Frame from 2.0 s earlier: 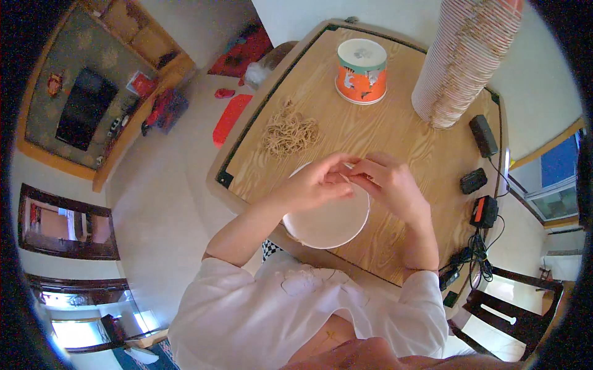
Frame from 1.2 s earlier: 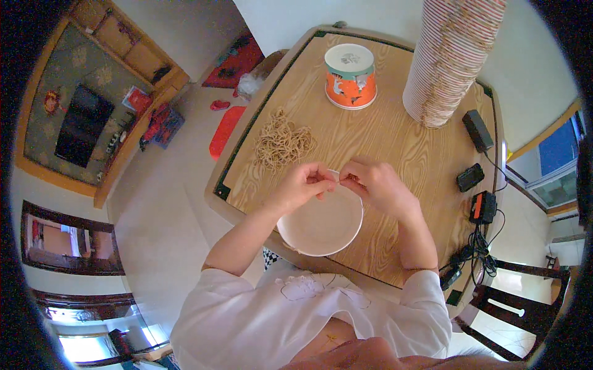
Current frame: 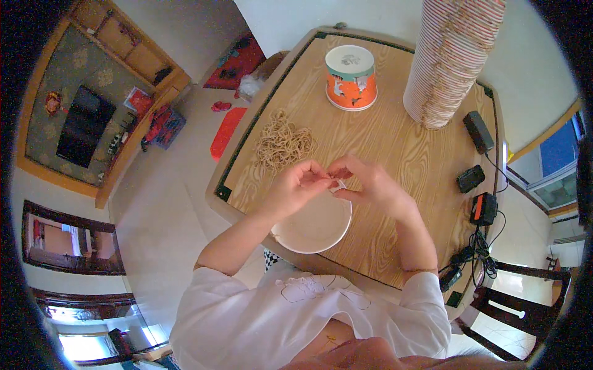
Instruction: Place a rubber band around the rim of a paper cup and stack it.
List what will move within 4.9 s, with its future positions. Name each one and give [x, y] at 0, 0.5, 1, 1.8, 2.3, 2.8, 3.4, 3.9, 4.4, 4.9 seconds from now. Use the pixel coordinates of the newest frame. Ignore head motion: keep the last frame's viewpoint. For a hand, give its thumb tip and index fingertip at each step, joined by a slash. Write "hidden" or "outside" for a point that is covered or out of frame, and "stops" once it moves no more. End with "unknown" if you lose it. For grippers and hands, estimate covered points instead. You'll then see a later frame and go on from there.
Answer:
orange and teal paper cup: [310, 214] [310, 214] [310, 214] [309, 214] [309, 214] [310, 213] [309, 213] [309, 213] [311, 212] [356, 231]
piece of tan twine: [320, 188] [309, 202] [318, 188] [318, 188] [308, 206] [320, 190] [310, 230] [310, 230] [310, 232] [309, 222]
small white threading tool: [340, 184] hidden hidden [349, 178] [338, 178] [344, 176] [350, 174] [346, 176] [352, 176] [358, 176]
left hand: [327, 181]/[325, 180] [328, 180]/[328, 178] [329, 187]/[325, 184] [333, 188]/[328, 186] [330, 180]/[330, 179] [328, 190]/[325, 186] [331, 187]/[326, 184] [331, 188]/[328, 183] [329, 181]/[327, 172] [323, 195]/[323, 189]
right hand: [336, 192]/[333, 174] [341, 181]/[341, 175] [346, 171]/[350, 171] [347, 182]/[343, 172] [343, 181]/[342, 174] [346, 169]/[347, 167] [348, 179]/[347, 175] [346, 182]/[343, 177] [345, 178]/[344, 174] [349, 177]/[349, 173]

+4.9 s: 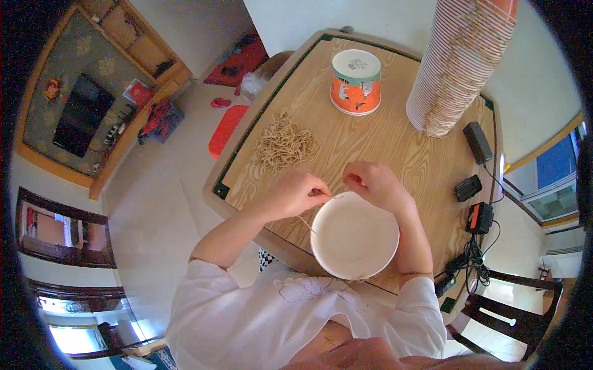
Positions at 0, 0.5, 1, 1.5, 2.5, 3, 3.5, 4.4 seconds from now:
piece of tan twine: [309, 225] [316, 216] [323, 211] [322, 214] [334, 226] stops
left hand: [324, 198]/[325, 192] [332, 194]/[334, 193] [335, 193]/[343, 191] [341, 193]/[342, 193] [340, 188]/[343, 186] [342, 188]/[343, 184] [344, 191]/[344, 186] [341, 187]/[341, 184]

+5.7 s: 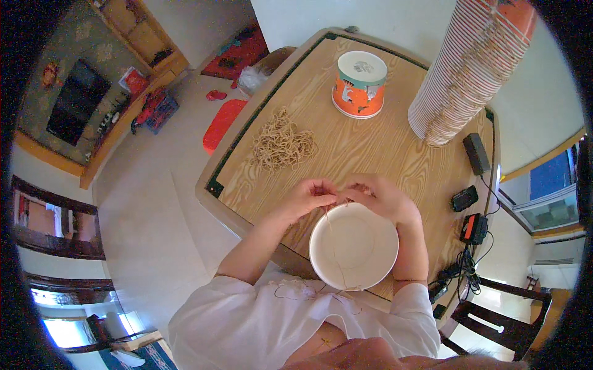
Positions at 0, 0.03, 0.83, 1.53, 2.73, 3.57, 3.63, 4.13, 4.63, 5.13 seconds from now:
orange and teal paper cup: [354, 246] [354, 246] [355, 246] [356, 243] [355, 246] [347, 244] [343, 245] [342, 244] [338, 247] [335, 250]
piece of tan twine: [333, 233] [333, 233] [333, 224] [334, 220] [336, 232] [328, 210] [328, 213] [328, 229] [329, 203] [365, 229]
left hand: [335, 198]/[337, 194] [335, 198]/[337, 194] [326, 190]/[330, 191] [335, 194]/[334, 195] [340, 197]/[342, 194] [337, 183]/[337, 182] [337, 183]/[337, 181] [335, 183]/[335, 184] [317, 184]/[328, 171] [321, 225]/[325, 202]
right hand: [348, 196]/[346, 195] [348, 194]/[347, 193] [346, 197]/[349, 195] [347, 193]/[350, 191] [353, 197]/[352, 192] [354, 191]/[347, 187] [355, 191]/[347, 187] [353, 197]/[346, 197] [364, 198]/[359, 192] [389, 229]/[387, 215]

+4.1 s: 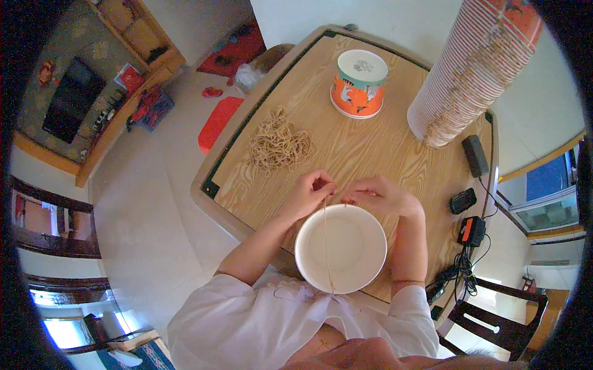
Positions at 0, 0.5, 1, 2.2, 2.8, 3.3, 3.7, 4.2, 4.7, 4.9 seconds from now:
orange and teal paper cup: [341, 248] [339, 252] [338, 253] [322, 168] [372, 143] hidden hidden hidden hidden hidden
piece of tan twine: [326, 231] [327, 206] [364, 233] [355, 206] [382, 148] [479, 27] hidden [505, 14] hidden hidden
left hand: [333, 185]/[333, 186] [316, 187]/[327, 173] [319, 228]/[323, 205] [279, 168]/[275, 149] [316, 175]/[320, 147] unknown
right hand: [352, 200]/[345, 200] [364, 201]/[359, 195] [389, 233]/[386, 219] [363, 215]/[359, 211] [421, 155]/[397, 158] unknown

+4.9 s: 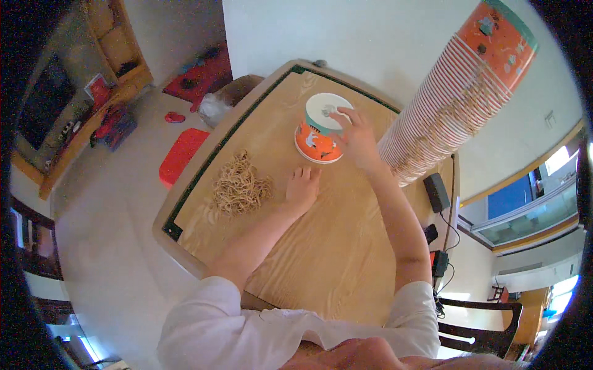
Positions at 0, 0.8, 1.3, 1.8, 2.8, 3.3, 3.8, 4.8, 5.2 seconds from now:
orange and teal paper cup: [323, 128] [323, 127] [324, 124] [362, 106] [305, 269] [305, 269] [305, 269] [297, 277] [294, 272]
piece of tan twine: hidden hidden hidden hidden [251, 200] [256, 178] [166, 129] [305, 242] [308, 247]
small white threading tool: hidden hidden hidden hidden [369, 222] [392, 233] [368, 236] [318, 242] [339, 235]
left hand: [316, 185]/[318, 170] [319, 182]/[318, 165] [320, 183]/[320, 163] [319, 183]/[320, 165] [269, 209]/[266, 206] [275, 130]/[279, 134] unknown
right hand: [334, 133]/[333, 114] [335, 130]/[334, 124] [341, 121]/[339, 115] [438, 112]/[439, 100] [350, 216]/[348, 206] [373, 229]/[374, 217] [373, 234]/[375, 222] [331, 248]/[333, 242] [342, 240]/[344, 234]

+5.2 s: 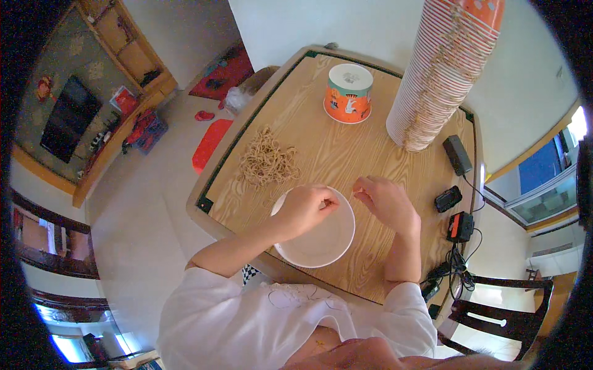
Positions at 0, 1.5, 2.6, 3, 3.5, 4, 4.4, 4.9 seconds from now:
orange and teal paper cup: [314, 229] [312, 228] [313, 229] [313, 229] [312, 227] [310, 228] [310, 230] [330, 256]
small white threading tool: [356, 191] [356, 197] [344, 197] [348, 195] [353, 199] [348, 197] [357, 192] [355, 196]
left hand: [334, 206]/[333, 203] [332, 210]/[329, 207] [338, 200]/[337, 201] [338, 206]/[335, 201] [334, 208]/[333, 203] [338, 206]/[336, 202] [326, 196]/[323, 190] [342, 210]/[342, 211]
right hand: [359, 195]/[360, 191] [357, 202]/[358, 197] [347, 202]/[349, 188] [354, 198]/[354, 194] [354, 202]/[353, 197] [349, 202]/[347, 197] [355, 197]/[353, 193] [350, 199]/[349, 196]

